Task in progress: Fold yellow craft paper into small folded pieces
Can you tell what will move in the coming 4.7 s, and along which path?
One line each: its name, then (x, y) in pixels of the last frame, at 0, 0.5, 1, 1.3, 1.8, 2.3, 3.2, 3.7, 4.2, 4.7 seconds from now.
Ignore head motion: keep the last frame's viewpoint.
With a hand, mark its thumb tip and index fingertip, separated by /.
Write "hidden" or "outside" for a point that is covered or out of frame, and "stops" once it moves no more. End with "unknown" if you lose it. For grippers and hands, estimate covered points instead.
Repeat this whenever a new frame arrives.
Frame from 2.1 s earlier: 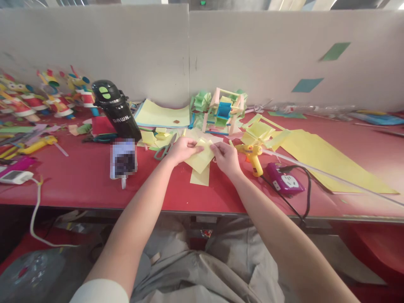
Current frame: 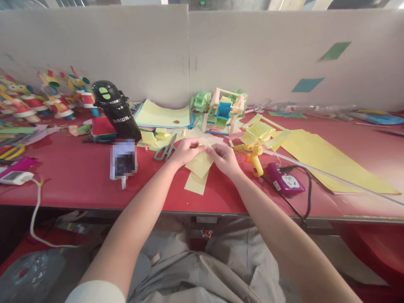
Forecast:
small folded yellow paper: (200, 161) (200, 160) (203, 156) (203, 153) (205, 148) stops
left hand: (209, 146)/(204, 151) (206, 143)/(201, 151) (209, 149)/(207, 148) (204, 146)/(203, 144) (200, 145)/(195, 140) (201, 140)/(203, 141) (206, 149)/(207, 148) (202, 151)/(204, 145) stops
right hand: (206, 147)/(212, 157) (206, 148)/(211, 157) (209, 145)/(210, 153) (207, 148)/(205, 148) (208, 150)/(204, 146) (208, 151)/(203, 145) (213, 144)/(216, 135) (213, 147)/(213, 143) (213, 146)/(217, 147) (206, 149)/(205, 150)

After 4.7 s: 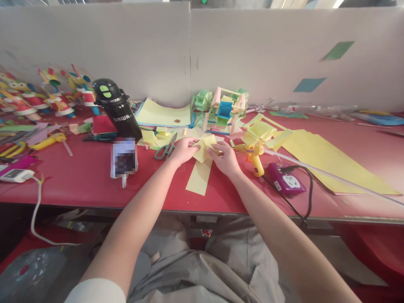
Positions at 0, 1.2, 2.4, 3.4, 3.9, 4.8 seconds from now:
small folded yellow paper: (206, 147) (206, 146) (207, 147) (206, 144) (213, 149) (216, 147)
left hand: (202, 147)/(202, 143) (203, 144)/(201, 144) (198, 153)/(206, 144) (199, 149)/(203, 141) (207, 152)/(213, 141) (207, 149)/(215, 143)
right hand: (207, 148)/(206, 150) (205, 151)/(200, 146) (204, 152)/(205, 152) (208, 147)/(211, 149) (215, 150)/(216, 140) (219, 149)/(217, 148)

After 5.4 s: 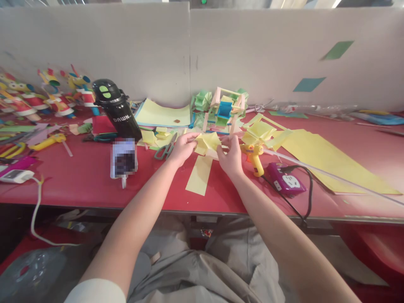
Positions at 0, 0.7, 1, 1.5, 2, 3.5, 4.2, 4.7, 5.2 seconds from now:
small folded yellow paper: (208, 144) (208, 144) (208, 145) (208, 144) (209, 145) (211, 144) (211, 145) (204, 152) (207, 146)
left hand: (198, 143)/(202, 134) (203, 143)/(206, 137) (204, 146)/(208, 138) (200, 147)/(205, 140) (200, 147)/(206, 141) (204, 147)/(208, 142) (206, 148)/(207, 141) (198, 147)/(205, 142) (201, 145)/(203, 138)
right hand: (218, 147)/(221, 143) (206, 150)/(203, 148) (208, 149)/(205, 149) (206, 150)/(207, 151) (207, 151)/(206, 151) (205, 150)/(206, 150) (207, 149)/(210, 150) (200, 155)/(213, 161) (210, 146)/(216, 135)

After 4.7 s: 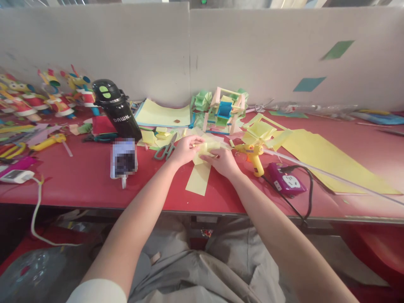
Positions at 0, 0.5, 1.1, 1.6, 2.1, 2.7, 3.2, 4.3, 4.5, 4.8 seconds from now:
small folded yellow paper: (204, 152) (207, 147) (206, 142) (207, 140) (207, 143) (207, 144) (209, 144) (210, 145) (208, 143) (208, 140)
right hand: (200, 155)/(213, 161) (210, 146)/(216, 135) (210, 145)/(210, 143) (213, 140)/(212, 148) (209, 146)/(212, 149) (209, 148)/(212, 151) (208, 147)/(213, 152) (210, 147)/(214, 151) (211, 151)/(209, 148) (211, 149)/(208, 140)

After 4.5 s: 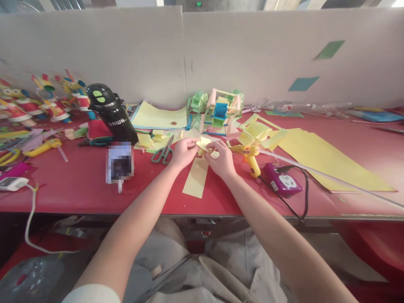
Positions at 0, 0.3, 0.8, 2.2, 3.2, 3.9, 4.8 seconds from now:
right hand: (208, 152)/(206, 150) (208, 150)/(205, 142) (215, 152)/(209, 136) (209, 143)/(207, 145) (207, 147)/(208, 148) (217, 143)/(211, 142) (206, 146)/(204, 144)

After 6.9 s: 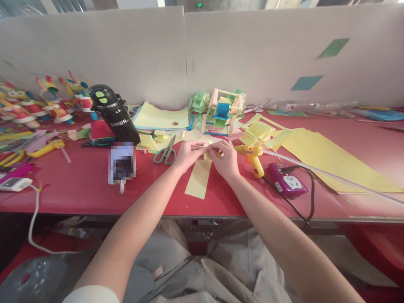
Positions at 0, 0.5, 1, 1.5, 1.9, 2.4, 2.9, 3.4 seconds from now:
small folded yellow paper: (208, 150) (207, 147) (209, 143) (208, 140) (208, 139) (208, 142) (205, 145) (204, 147)
left hand: (211, 148)/(206, 145) (208, 146)/(204, 147) (204, 141)/(201, 141) (200, 139)/(197, 137) (201, 137)/(198, 135) (200, 140)/(198, 138) (206, 146)/(204, 144) (207, 150)/(204, 147)
right hand: (210, 148)/(208, 150) (209, 149)/(205, 149) (205, 149)/(203, 146) (206, 148)/(202, 145) (215, 139)/(213, 143) (209, 143)/(209, 145) (205, 148)/(207, 150) (211, 143)/(210, 149)

